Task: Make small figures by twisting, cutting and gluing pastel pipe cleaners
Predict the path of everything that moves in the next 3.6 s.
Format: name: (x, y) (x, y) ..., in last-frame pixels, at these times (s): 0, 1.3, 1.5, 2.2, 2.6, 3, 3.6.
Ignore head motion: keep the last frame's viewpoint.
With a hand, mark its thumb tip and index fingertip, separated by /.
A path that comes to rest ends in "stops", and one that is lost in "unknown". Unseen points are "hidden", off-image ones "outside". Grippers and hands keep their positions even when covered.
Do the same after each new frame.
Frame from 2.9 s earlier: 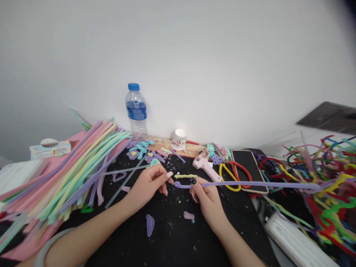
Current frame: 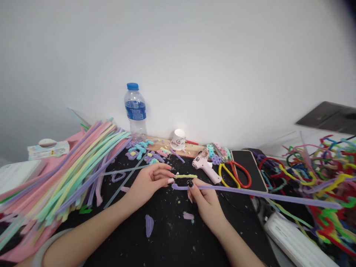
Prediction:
long purple pipe cleaner: (242, 191) (244, 194) (245, 195) (234, 184) (223, 169) (226, 169) (188, 152)
left hand: (173, 180)/(171, 169) (177, 188)/(176, 190) (177, 188)/(175, 192) (178, 193)/(176, 197) (178, 194)/(180, 187) (178, 194)/(178, 196) (172, 179)/(174, 183)
right hand: (190, 182)/(192, 200) (190, 184)/(193, 200) (189, 183)/(192, 201) (189, 181)/(192, 198) (193, 180)/(194, 195) (191, 181)/(193, 196) (226, 170)/(228, 163)

